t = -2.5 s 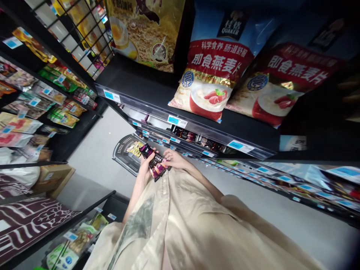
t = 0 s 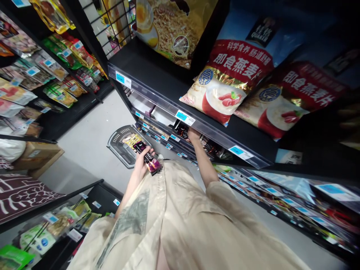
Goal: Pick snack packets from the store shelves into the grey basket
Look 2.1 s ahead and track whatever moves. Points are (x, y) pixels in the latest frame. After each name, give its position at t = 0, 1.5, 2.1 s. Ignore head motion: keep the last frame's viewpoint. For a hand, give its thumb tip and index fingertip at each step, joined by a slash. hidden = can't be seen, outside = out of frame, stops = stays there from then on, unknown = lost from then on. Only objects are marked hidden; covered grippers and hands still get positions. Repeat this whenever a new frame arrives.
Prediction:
left hand: (150, 148)/(145, 145) (157, 150)/(152, 148) (157, 148)/(153, 147)
right hand: (188, 129)/(186, 127) (160, 157)/(162, 150) (160, 153)/(162, 150)

